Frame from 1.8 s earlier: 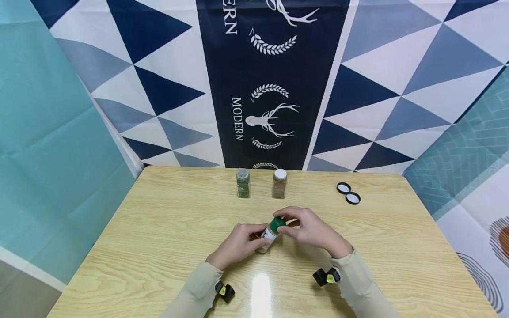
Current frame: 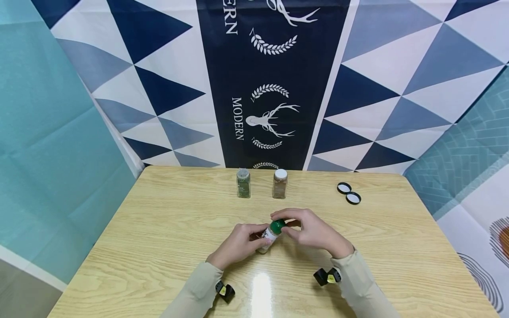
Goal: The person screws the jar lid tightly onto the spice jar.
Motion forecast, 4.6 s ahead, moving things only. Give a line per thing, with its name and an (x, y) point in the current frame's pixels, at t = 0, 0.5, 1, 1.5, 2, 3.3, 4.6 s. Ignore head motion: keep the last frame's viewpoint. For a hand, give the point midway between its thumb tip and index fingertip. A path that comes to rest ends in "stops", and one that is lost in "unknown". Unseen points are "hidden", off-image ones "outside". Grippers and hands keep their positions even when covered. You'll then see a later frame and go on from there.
right hand: (283, 225) (284, 222) (286, 212) (284, 224) (285, 225) (288, 221) (284, 229)

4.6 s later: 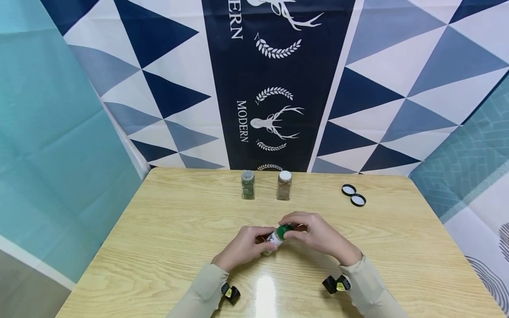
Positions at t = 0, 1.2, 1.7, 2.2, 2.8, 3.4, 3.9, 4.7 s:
small spice jar with white label: (274, 240) (274, 242) (271, 239) (270, 237) (264, 232) (257, 227) (251, 222) (246, 218)
green jar lid: (284, 231) (274, 231) (272, 229) (271, 227) (264, 222) (256, 217) (250, 212) (244, 207)
left hand: (287, 238) (285, 241) (281, 239) (282, 238) (275, 232) (267, 227) (262, 223) (256, 218)
right hand: (289, 230) (280, 230) (278, 229) (277, 227) (272, 223) (264, 218) (257, 213) (253, 208)

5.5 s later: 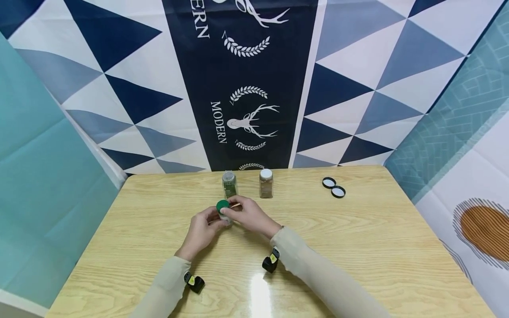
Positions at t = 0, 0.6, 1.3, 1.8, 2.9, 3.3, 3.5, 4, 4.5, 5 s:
small spice jar with white label: (225, 216) (220, 213) (217, 211) (215, 209) (209, 204) (207, 202) (206, 201) (204, 198) stops
green jar lid: (223, 207) (218, 203) (214, 201) (212, 199) (205, 195) (204, 192) (203, 191) (201, 190) stops
left hand: (235, 215) (230, 212) (227, 210) (225, 208) (219, 203) (217, 201) (216, 199) (214, 197) (213, 195) (212, 194)
right hand: (231, 207) (226, 203) (222, 200) (221, 198) (215, 193) (213, 191) (212, 189) (211, 187) stops

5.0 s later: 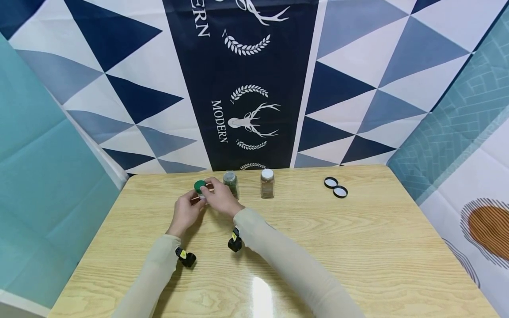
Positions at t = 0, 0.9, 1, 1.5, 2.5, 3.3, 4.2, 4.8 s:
left hand: (213, 194) (211, 192) (211, 191) (207, 190) (214, 194) (223, 188) (229, 187) (234, 187)
right hand: (210, 184) (209, 183) (209, 183) (214, 186) (236, 207) (242, 188) (237, 173) (238, 174)

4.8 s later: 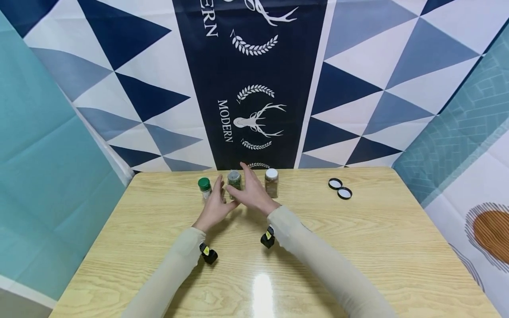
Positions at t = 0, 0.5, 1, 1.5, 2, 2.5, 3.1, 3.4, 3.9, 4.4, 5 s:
square jar of green herbs: (235, 182) (234, 183) (234, 183) (237, 185) (239, 189) (241, 196) (243, 203) (244, 204) (246, 207) (248, 211) (252, 214)
left hand: (238, 186) (240, 186) (241, 183) (242, 185) (245, 191) (246, 197) (249, 204) (250, 205) (252, 209) (254, 213) (259, 214)
right hand: (243, 173) (243, 176) (243, 178) (245, 181) (248, 186) (250, 193) (252, 199) (254, 201) (255, 204) (258, 207) (261, 211)

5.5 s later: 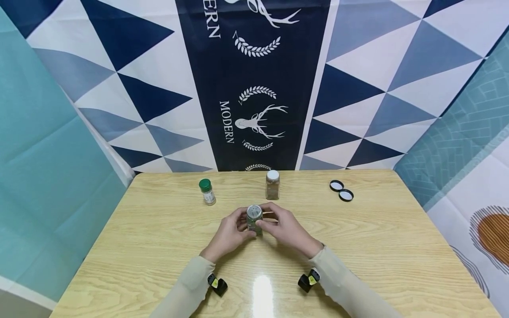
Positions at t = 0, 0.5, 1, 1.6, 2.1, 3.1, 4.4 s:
square jar of green herbs: (254, 219) (258, 223) (261, 227) (263, 231) (265, 234) stops
left hand: (263, 221) (267, 226) (270, 229) (273, 235) (275, 237) stops
right hand: (264, 215) (266, 219) (270, 224) (273, 229) (274, 232) (276, 233) (300, 206)

